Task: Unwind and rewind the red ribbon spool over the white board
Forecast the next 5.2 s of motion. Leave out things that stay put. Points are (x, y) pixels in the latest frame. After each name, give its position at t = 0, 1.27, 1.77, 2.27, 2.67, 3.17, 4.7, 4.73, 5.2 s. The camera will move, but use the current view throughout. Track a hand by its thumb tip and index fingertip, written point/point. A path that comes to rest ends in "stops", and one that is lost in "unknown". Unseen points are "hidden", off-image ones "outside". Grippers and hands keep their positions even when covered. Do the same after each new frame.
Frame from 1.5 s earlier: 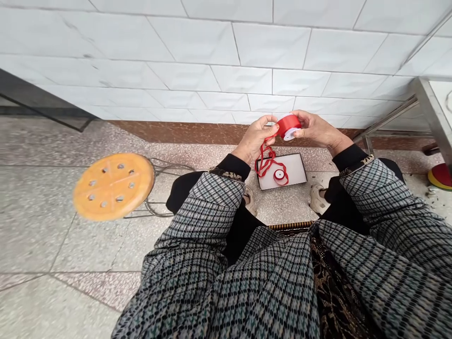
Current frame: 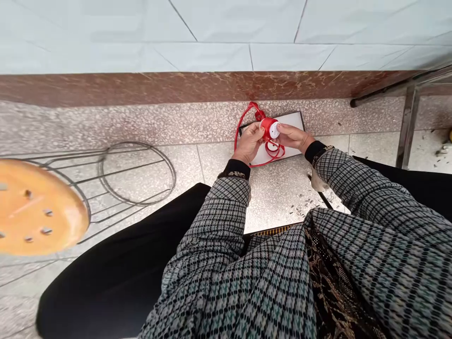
red ribbon spool: (270, 129) (272, 145) (272, 145) (273, 145) (273, 145) (274, 153) stops
left hand: (268, 122)/(264, 125) (273, 159)/(272, 148) (268, 157)/(270, 145) (268, 160)/(270, 149) (269, 159)/(263, 152) (274, 161)/(267, 154) stops

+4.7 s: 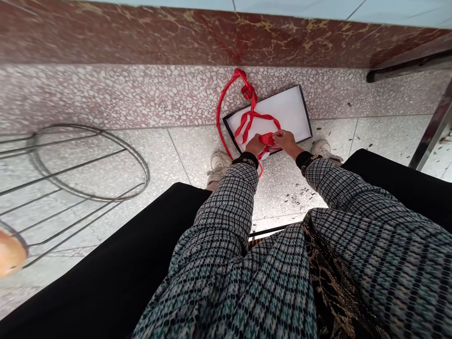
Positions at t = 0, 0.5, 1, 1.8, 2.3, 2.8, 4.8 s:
right hand: (272, 137)/(273, 138) (273, 138)/(271, 141) (270, 134)/(272, 134) (274, 137)/(270, 139) (275, 137)/(272, 138) (274, 138)/(271, 140) (282, 131)/(277, 130)

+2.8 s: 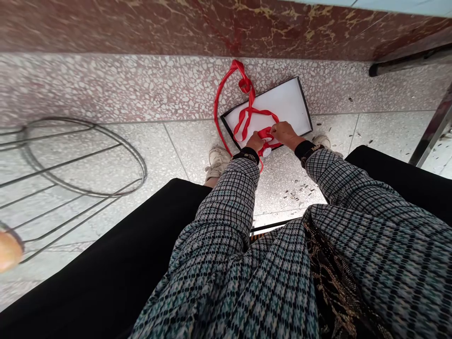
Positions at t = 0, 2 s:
right hand: (273, 133)/(270, 135) (281, 127)/(277, 126)

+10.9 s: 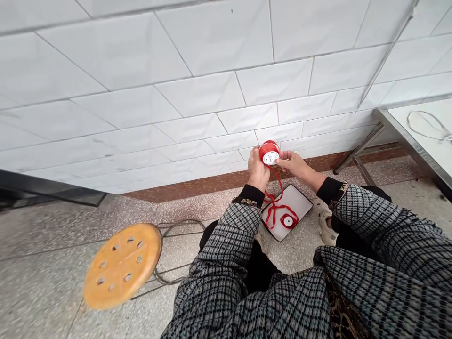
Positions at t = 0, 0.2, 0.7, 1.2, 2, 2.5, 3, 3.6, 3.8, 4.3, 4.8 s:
red ribbon spool: (270, 153) (269, 152) (272, 153) (273, 153) (297, 167) (302, 174) (296, 179) (300, 171) (296, 174) (293, 174) (293, 177)
left hand: (257, 141)/(259, 149) (259, 142)/(262, 148) (262, 142)/(266, 147) (264, 143)/(266, 151) (274, 154)/(269, 162) (288, 178)/(285, 178) (281, 166)/(277, 168) (277, 159)/(275, 168) (274, 154)/(271, 163) (272, 158)/(267, 166) (269, 157)/(262, 165)

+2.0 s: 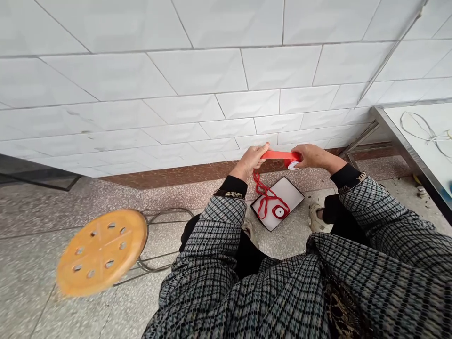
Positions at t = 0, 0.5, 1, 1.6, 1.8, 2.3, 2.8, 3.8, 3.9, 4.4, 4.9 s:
red ribbon spool: (293, 160) (297, 167) (291, 171) (297, 163) (292, 166) (289, 166) (290, 168) (294, 151) (295, 151) (299, 145) (294, 142)
left hand: (272, 144)/(266, 152) (285, 169)/(282, 169) (278, 156)/(274, 159) (275, 149)/(273, 158) (272, 144)/(269, 153) (270, 148)/(265, 155) (267, 146)/(259, 154) (271, 149)/(268, 157) (272, 150)/(269, 158) (285, 153)/(285, 164) (285, 146)/(286, 160)
right hand: (295, 167)/(294, 160) (299, 175)/(293, 167) (292, 180)/(294, 172) (297, 170)/(296, 162) (291, 175)/(293, 166) (286, 172)/(289, 165) (289, 177)/(290, 168) (294, 157)/(291, 148) (294, 157)/(291, 147) (300, 149)/(294, 139) (299, 144)/(292, 138)

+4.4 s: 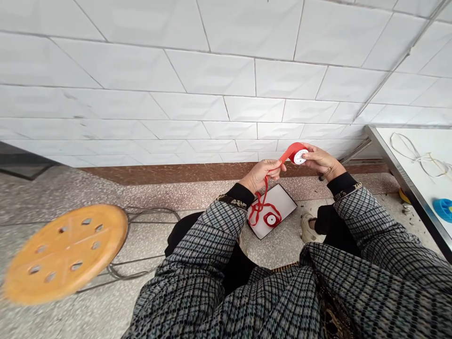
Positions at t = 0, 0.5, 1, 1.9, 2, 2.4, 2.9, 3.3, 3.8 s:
red ribbon spool: (299, 153) (294, 150) (292, 150) (284, 151) (281, 152) (280, 161) (291, 170) (294, 174) (298, 173)
left hand: (285, 159)/(284, 171) (285, 153)/(285, 166) (287, 155)/(279, 170) (278, 147)/(269, 170) (277, 149)/(269, 170) (277, 161)/(270, 176) (290, 173)/(278, 183) (284, 170)/(275, 177) (282, 172)/(269, 178)
right hand: (300, 157)/(294, 147) (299, 152)/(292, 146) (299, 152)/(290, 149) (288, 154)/(278, 154) (285, 158)/(278, 155) (283, 169)/(276, 158) (292, 181)/(284, 171) (296, 184)/(290, 173) (298, 182)/(292, 171)

